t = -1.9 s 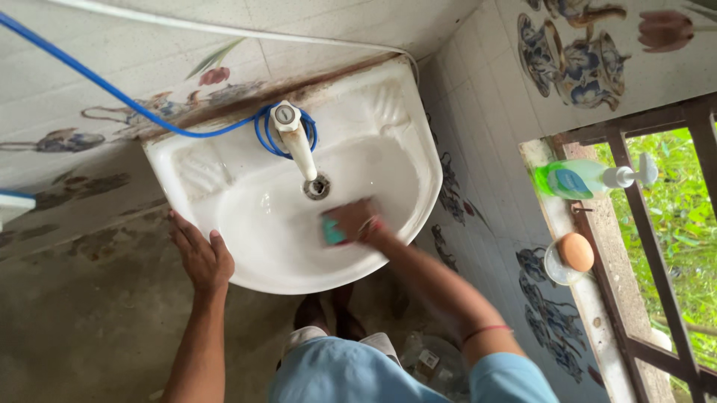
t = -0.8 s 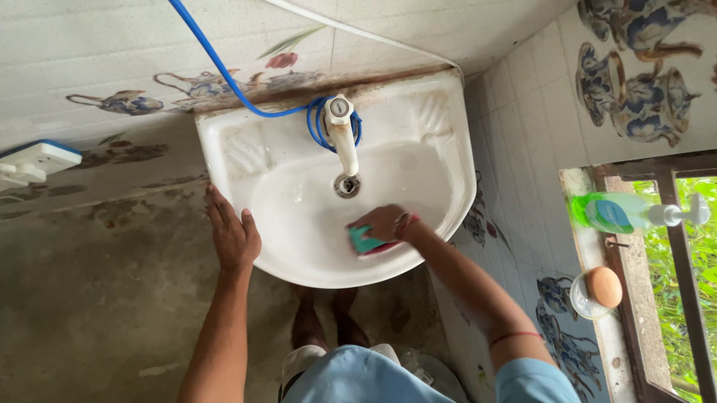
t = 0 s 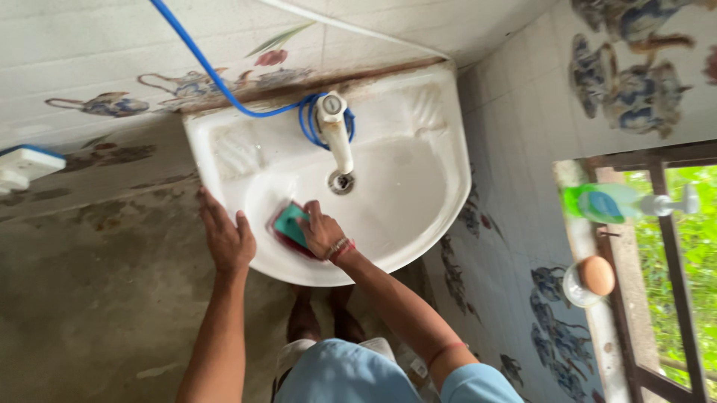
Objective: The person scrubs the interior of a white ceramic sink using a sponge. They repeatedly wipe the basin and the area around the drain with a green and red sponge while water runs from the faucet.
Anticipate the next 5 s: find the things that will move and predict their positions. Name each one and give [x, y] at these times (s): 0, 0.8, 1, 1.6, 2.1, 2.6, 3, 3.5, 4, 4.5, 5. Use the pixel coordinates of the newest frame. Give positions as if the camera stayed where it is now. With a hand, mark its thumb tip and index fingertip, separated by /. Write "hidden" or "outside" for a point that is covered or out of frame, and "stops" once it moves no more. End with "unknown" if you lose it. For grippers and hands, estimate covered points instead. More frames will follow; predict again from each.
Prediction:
green and red sponge: [296, 227] [314, 221] [294, 214] [391, 204] [307, 199] [376, 178] [316, 199] [339, 197] [362, 181] [344, 186] [346, 183]
right hand: [300, 220]/[307, 208] [310, 219]/[309, 205] [297, 216]/[294, 199] [381, 215]/[379, 201] [305, 200]/[306, 179] [363, 181]/[371, 165] [314, 200]/[312, 183] [344, 185]/[352, 174] [353, 181]/[357, 163] [341, 187]/[343, 176] [333, 184]/[347, 175]

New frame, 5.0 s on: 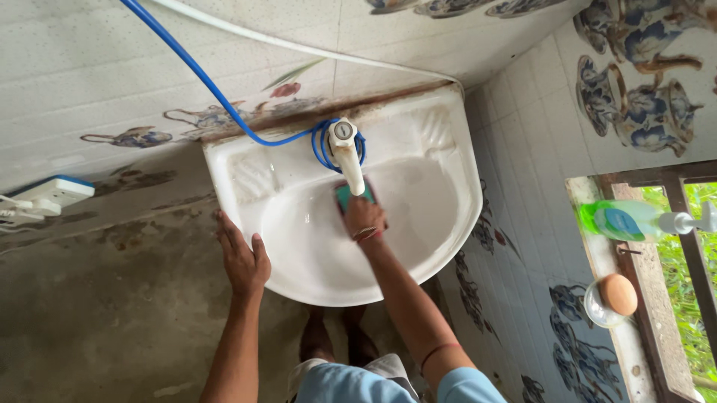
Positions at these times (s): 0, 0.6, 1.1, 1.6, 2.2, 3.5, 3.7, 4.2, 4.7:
green and red sponge: [356, 200] [384, 196] [380, 193] [384, 196] [376, 197] [380, 195] [373, 199] [384, 195] [370, 198]
right hand: [343, 201]/[357, 192] [377, 190]/[389, 179] [372, 197]/[384, 179] [378, 192]/[387, 180] [368, 193]/[381, 184] [372, 195]/[383, 184] [367, 204]/[372, 185] [370, 194]/[385, 190] [357, 198]/[370, 195]

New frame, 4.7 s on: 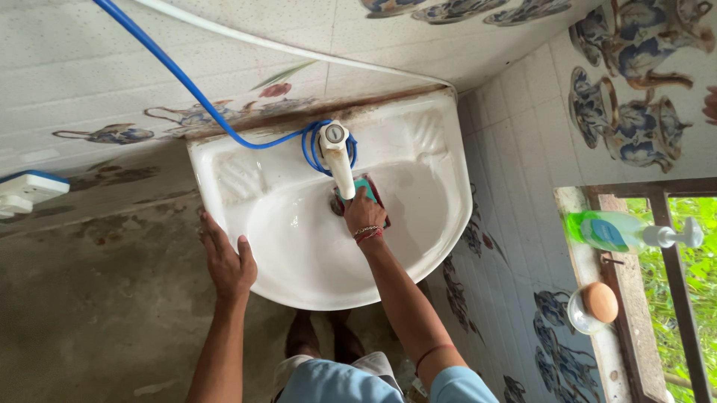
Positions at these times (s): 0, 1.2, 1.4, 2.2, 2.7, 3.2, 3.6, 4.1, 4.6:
green and red sponge: [361, 197] [360, 208] [357, 198] [354, 200] [363, 203] [364, 210] [413, 217] [312, 260] [381, 259]
right hand: [348, 197]/[361, 194] [349, 203]/[364, 200] [347, 195]/[360, 196] [346, 194]/[357, 195] [349, 204]/[363, 194] [349, 210]/[362, 207] [392, 220]/[392, 206] [300, 254]/[296, 235] [374, 255]/[360, 247]

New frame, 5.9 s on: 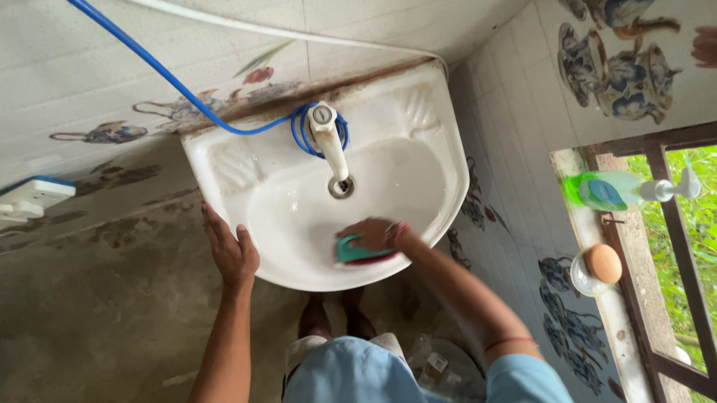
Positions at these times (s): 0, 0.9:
green and red sponge: [363, 249] [303, 245]
right hand: [349, 247]/[335, 235] [295, 244]/[285, 231]

